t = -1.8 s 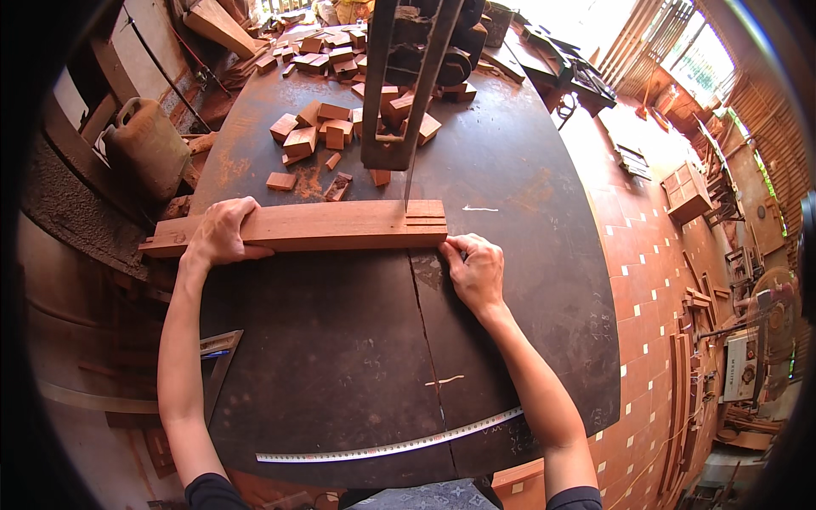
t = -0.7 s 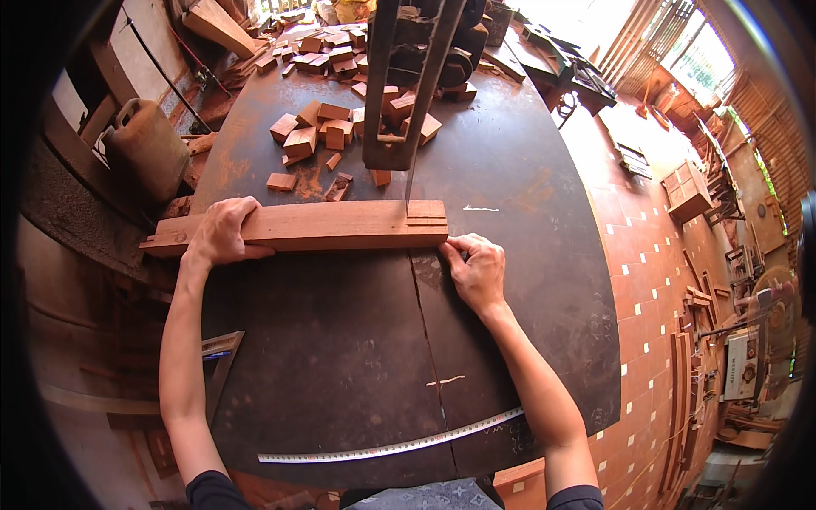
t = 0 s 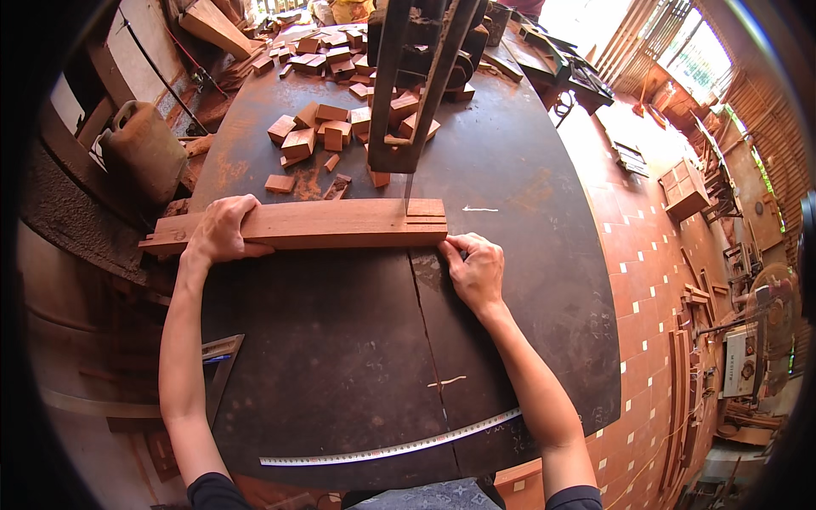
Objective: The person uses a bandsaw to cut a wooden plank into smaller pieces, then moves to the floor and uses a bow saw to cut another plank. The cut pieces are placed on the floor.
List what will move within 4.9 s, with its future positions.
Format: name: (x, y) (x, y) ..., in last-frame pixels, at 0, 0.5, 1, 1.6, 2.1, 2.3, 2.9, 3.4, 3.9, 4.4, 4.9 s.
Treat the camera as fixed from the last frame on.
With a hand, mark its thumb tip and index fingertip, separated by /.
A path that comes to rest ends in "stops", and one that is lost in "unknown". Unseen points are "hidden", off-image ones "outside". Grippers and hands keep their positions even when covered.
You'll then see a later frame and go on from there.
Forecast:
notched wooden beam: (296, 226) (294, 230) (284, 229) (284, 226) (285, 225) (284, 224) (283, 222) (284, 223) (284, 221) (277, 221) (274, 223)
right hand: (442, 243)/(445, 238) (438, 251)/(441, 247) (427, 246)/(431, 247) (426, 241)/(431, 240) (427, 238)/(433, 236) (427, 237)/(433, 235) (427, 236)/(433, 236) (427, 238)/(431, 235) (428, 235)/(433, 233) (428, 232)/(433, 232) (435, 217)/(435, 186)

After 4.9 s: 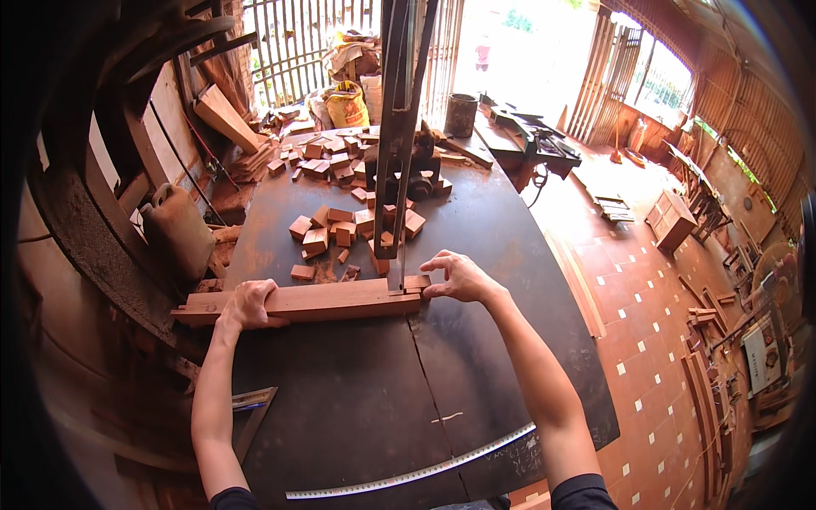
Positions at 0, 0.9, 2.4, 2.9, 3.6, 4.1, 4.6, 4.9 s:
notched wooden beam: (298, 303) (298, 308) (362, 364) (438, 388) (560, 388) (593, 449) outside outside
small wooden offcut block: (417, 282) (442, 268) hidden hidden hidden hidden hidden hidden
left hand: (283, 321)/(271, 296) (282, 325)/(269, 300) (348, 383)/(333, 351) (439, 420)/(416, 381) (578, 441)/(595, 412) (594, 435)/(617, 415) (589, 444)/(608, 422) (589, 443)/(609, 421)
right hand: (427, 293)/(425, 269) (446, 258)/(450, 255) (492, 383)/(495, 372) (580, 402)/(587, 393) (596, 489)/(625, 477) outside outside outside

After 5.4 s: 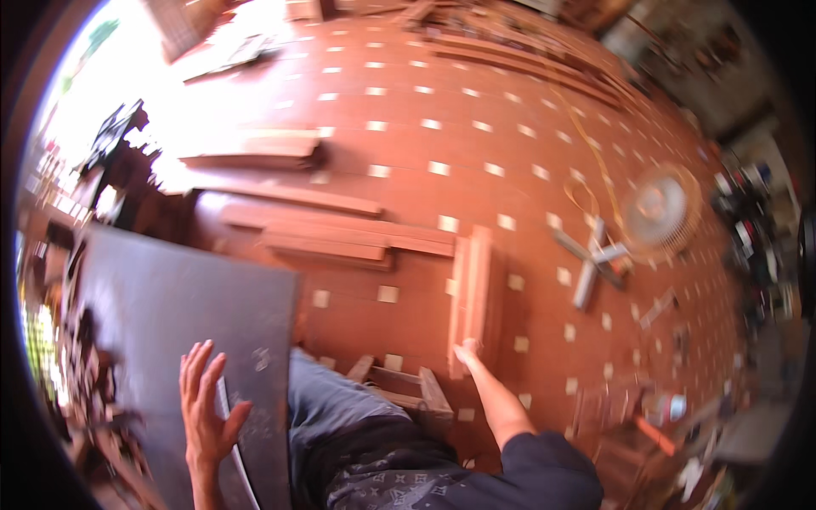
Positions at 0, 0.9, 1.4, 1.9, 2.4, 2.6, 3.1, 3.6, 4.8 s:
long metal ruler: (235, 446) (235, 446) (235, 446) (235, 446) (235, 446) (235, 446) (254, 506) outside outside
left hand: (252, 401)/(222, 355) (271, 497)/(251, 500) outside outside outside outside outside outside unknown
right hand: (455, 346)/(462, 349) (208, 354)/(209, 333) (265, 443)/(242, 430) (265, 404)/(247, 375) (266, 416)/(249, 385) (262, 417)/(238, 394) (261, 434)/(243, 418) outside/(269, 504) outside

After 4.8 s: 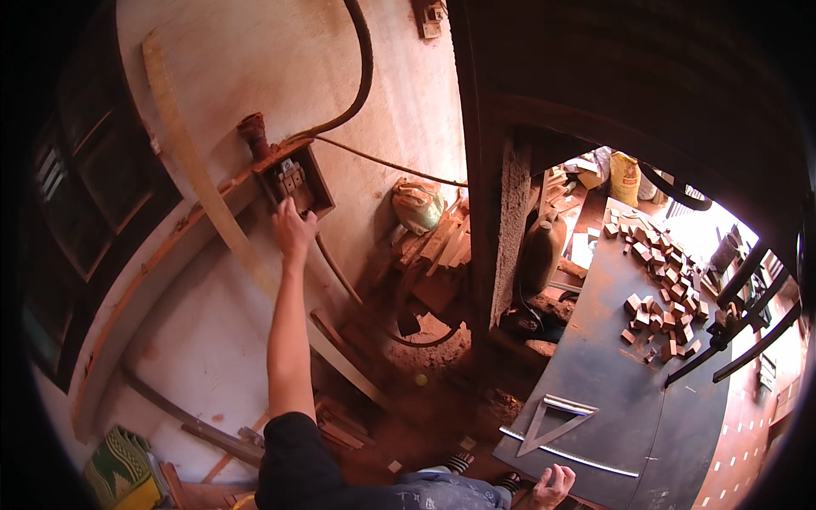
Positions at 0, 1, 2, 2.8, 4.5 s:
left hand: (308, 212)/(290, 195) (320, 192)/(313, 190) (542, 313)/(536, 311) (544, 315)/(546, 316) outside
right hand: (548, 470)/(554, 467) (536, 504)/(546, 501) outside outside outside

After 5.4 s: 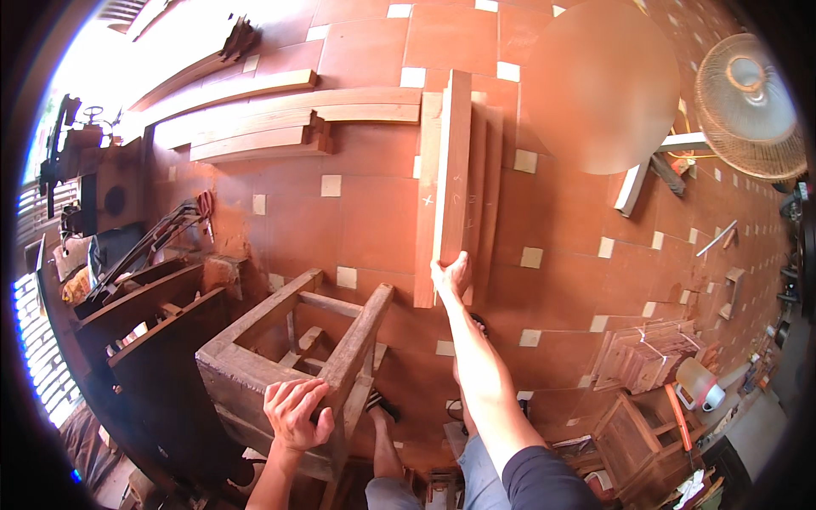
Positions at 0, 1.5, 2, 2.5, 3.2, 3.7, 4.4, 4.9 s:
pair of short planks with a cross mark: (251, 135) (251, 135) (251, 135) (251, 135) (279, 78) (335, 39) (341, 43) (341, 43)
pair of short chalk-numbered planks: (259, 152) (259, 152) (259, 152) (259, 152) (259, 152) (251, 152) (263, 183) (288, 209)
left hand: (331, 407)/(324, 390) (342, 405)/(332, 399) (348, 406)/(334, 399) (316, 324)/(309, 324) (342, 164)/(326, 178) (296, 131)/(286, 176) (309, 180)/(281, 213) (348, 204)/(320, 240)
right hand: (432, 259)/(454, 253) (508, 288)/(519, 271) (423, 154)/(425, 130) (296, 151)/(293, 113) (328, 90)/(333, 87) (388, 72)/(400, 39) (377, 86)/(373, 64) (324, 161)/(313, 126)

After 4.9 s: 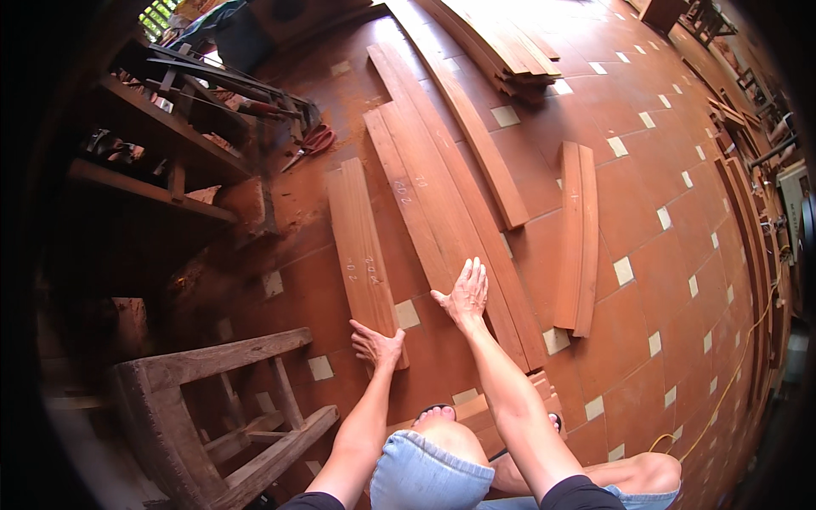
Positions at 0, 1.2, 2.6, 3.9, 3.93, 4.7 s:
pair of short chalk-numbered planks: (365, 261) (366, 259) (536, 433) (799, 251) (800, 255) hidden
pair of short chalk-numbered planks: (426, 204) (419, 243) (693, 493) hidden hidden hidden
left hand: (401, 333)/(349, 321) (393, 307)/(339, 301) (672, 486)/(661, 389) unknown
right hand: (436, 293)/(471, 260) (415, 322)/(462, 291) outside unknown

